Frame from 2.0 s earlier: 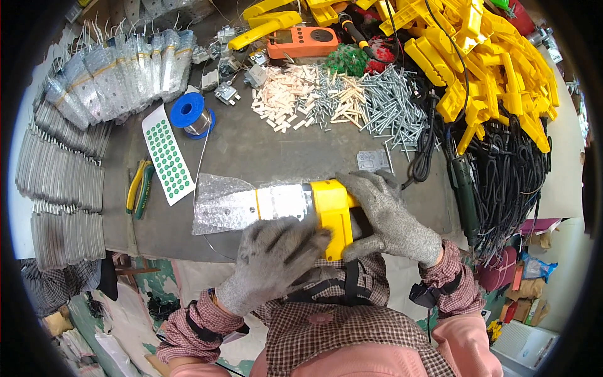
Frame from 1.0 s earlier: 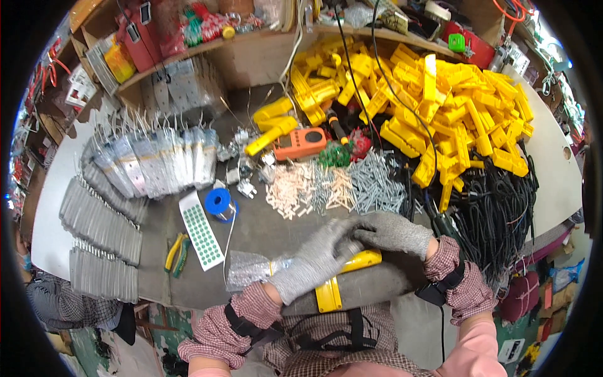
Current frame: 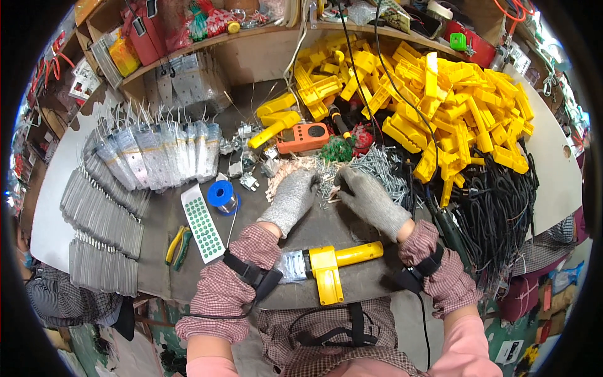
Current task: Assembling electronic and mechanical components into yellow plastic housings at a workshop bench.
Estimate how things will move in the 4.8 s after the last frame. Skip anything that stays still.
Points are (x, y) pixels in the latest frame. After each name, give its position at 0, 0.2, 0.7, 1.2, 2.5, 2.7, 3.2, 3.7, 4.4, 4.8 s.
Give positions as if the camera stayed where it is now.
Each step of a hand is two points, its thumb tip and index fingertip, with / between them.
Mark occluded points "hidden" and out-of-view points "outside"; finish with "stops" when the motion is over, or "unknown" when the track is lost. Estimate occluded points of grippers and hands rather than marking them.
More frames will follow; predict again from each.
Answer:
yellow pipe welder with wrapped plate and cord: (316, 263) (316, 263) (318, 260) (319, 261) (323, 255) (323, 255) (333, 281) (324, 254) (323, 253) (335, 254)
left hand: (315, 188)/(315, 180) (310, 192)/(309, 185) (309, 313)/(326, 304) (305, 316)/(324, 308) (309, 182)/(305, 174) (365, 234)/(362, 228) (365, 266)/(375, 247) (337, 221)/(340, 213) (323, 250)/(331, 240) (359, 215)/(358, 202)
right hand: (340, 192)/(344, 180) (343, 221)/(344, 212) (347, 302)/(346, 295) (345, 308)/(343, 299) (339, 167)/(341, 163) (370, 196)/(373, 191) (377, 270)/(376, 253) (370, 268)/(371, 254) (369, 267)/(374, 257) (380, 217)/(384, 209)

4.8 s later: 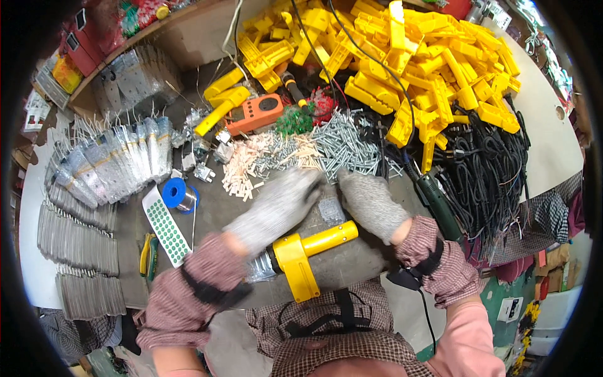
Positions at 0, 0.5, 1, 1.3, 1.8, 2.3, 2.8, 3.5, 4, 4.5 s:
yellow pipe welder with wrapped plate and cord: (285, 253) (285, 253) (285, 253) (285, 253) (296, 264) (291, 256) (290, 262) (261, 245) (257, 248) (260, 241)
dark green electric screwdriver: (437, 205) (437, 205) (437, 205) (437, 205) (437, 205) (437, 205) (470, 182) (368, 192) (360, 183) (368, 179)
long silver screw: hidden (379, 241) (342, 266) (313, 255) hidden hidden hidden hidden hidden hidden
long silver screw: (333, 205) (318, 209) (303, 212) hidden hidden hidden hidden hidden hidden hidden
left hand: (320, 197)/(316, 181) (302, 221)/(304, 213) (307, 227)/(312, 204) (313, 243)/(328, 224) (302, 244)/(320, 227) (310, 250)/(295, 236) (311, 253)/(310, 226) (339, 242)/(335, 207) (329, 245)/(328, 213) (332, 252)/(328, 223)
right hand: (346, 194)/(350, 184) (396, 242)/(393, 233) (358, 273)/(351, 261) (337, 267)/(324, 253) (318, 270)/(305, 256) (353, 235)/(355, 217) (484, 175)/(468, 146) (412, 234)/(357, 191) (410, 210)/(352, 177) (422, 222)/(370, 176)

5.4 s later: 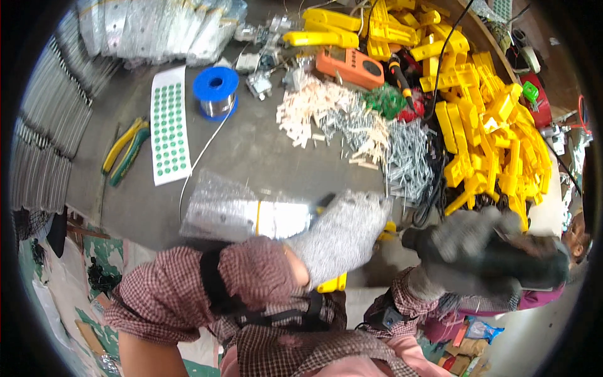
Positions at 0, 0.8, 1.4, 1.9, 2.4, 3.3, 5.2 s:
yellow pipe welder with wrapped plate and cord: (316, 224) (322, 215) (316, 216) (314, 225) (324, 234) (324, 240) (313, 234)
dark green electric screwdriver: (495, 259) (416, 344) (450, 329) (500, 337) (485, 215) (501, 227) (427, 237)
left hand: (369, 234)/(375, 206) (382, 240)/(379, 218) (378, 235)/(378, 214) (359, 241)/(359, 202) (326, 248)/(330, 201) (358, 256)/(360, 206) (283, 261)/(278, 233)
right hand: (512, 293)/(524, 237) (400, 352)/(390, 319) (416, 339)/(390, 324) (498, 315)/(477, 260) (448, 247)/(413, 202) (483, 251)/(493, 181) (470, 245)/(463, 226)

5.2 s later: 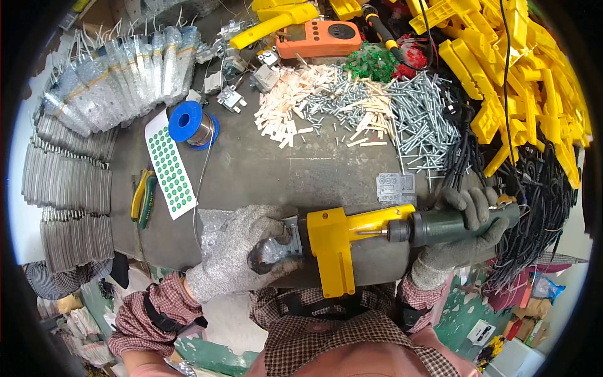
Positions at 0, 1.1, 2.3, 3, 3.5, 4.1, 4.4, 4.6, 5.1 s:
yellow pipe welder with wrapped plate and cord: (316, 236) (314, 230) (318, 249) (318, 249) (318, 249) (318, 249) (318, 249) (316, 233) (363, 239)
dark green electric screwdriver: (448, 224) (429, 235) hidden (488, 210) stops
sheet of green round stickers: (170, 165) (170, 165) (219, 149) (263, 218) (249, 195) (246, 196) (137, 163) (151, 168) (151, 168)
left hand: (295, 265)/(282, 240) (293, 265)/(281, 241) (195, 170)/(139, 108) (252, 213)/(246, 150) (226, 195)/(200, 127) (231, 207)/(224, 148) (168, 162)/(147, 123) (270, 254)/(268, 208) (364, 244)/(368, 201)
right hand: (508, 223)/(499, 199) (495, 233)/(478, 215) (457, 211)/(469, 188) (268, 210)/(274, 186) (250, 199)/(254, 179) (252, 188)/(260, 172) (346, 215)/(357, 206) (364, 239)/(372, 226) (461, 133)/(473, 108)

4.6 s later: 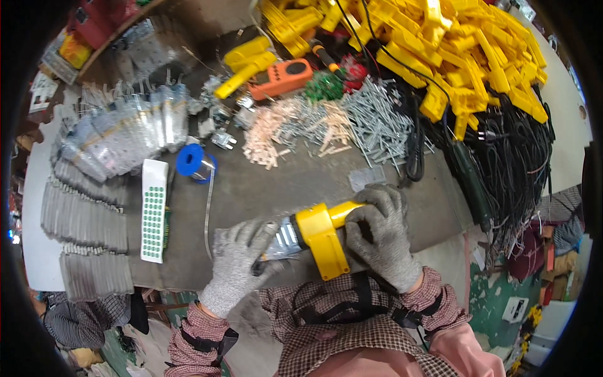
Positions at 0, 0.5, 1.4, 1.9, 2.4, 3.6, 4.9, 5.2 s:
yellow pipe welder with wrapped plate and cord: (307, 229) (346, 225) (232, 350) (317, 173) (510, 118) outside outside outside
left hand: (277, 263)/(268, 222) (353, 234)/(346, 197) (279, 321)/(263, 293) (378, 330)/(382, 313) (350, 265)/(356, 242) outside outside (174, 341)/(174, 339)
right hand: (352, 230)/(353, 215) (416, 122)/(421, 97) (414, 182)/(411, 116) (407, 279)/(325, 244) (510, 200)/(482, 175) (254, 304)/(245, 284) (282, 245)/(268, 235) (261, 276)/(254, 267)

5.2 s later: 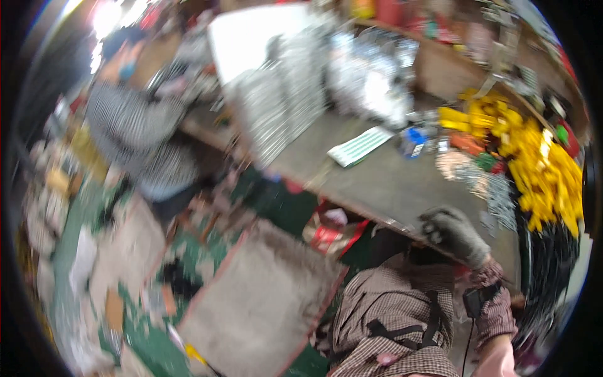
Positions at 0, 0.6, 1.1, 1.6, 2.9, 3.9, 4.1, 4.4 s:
bubble-wrapped heating plate: hidden (377, 84) (438, 151) (436, 219) (434, 216) (465, 220) stops
yellow plastic housing half: hidden hidden hidden (550, 155) (564, 139) (514, 224) stops
left hand: (195, 244)/(194, 243) (383, 103)/(369, 86) (434, 158)/(439, 148) (463, 245)/(474, 234) (463, 255)/(470, 230) (488, 216)/(494, 214) (492, 209)/(495, 203) (491, 240)/(498, 236)
right hand: (439, 223)/(431, 218) (516, 277)/(507, 261) (520, 226)/(518, 229) (508, 192)/(514, 189) (561, 149)/(569, 144) (502, 231)/(504, 218) (514, 229)/(515, 216) (498, 261)/(498, 254)

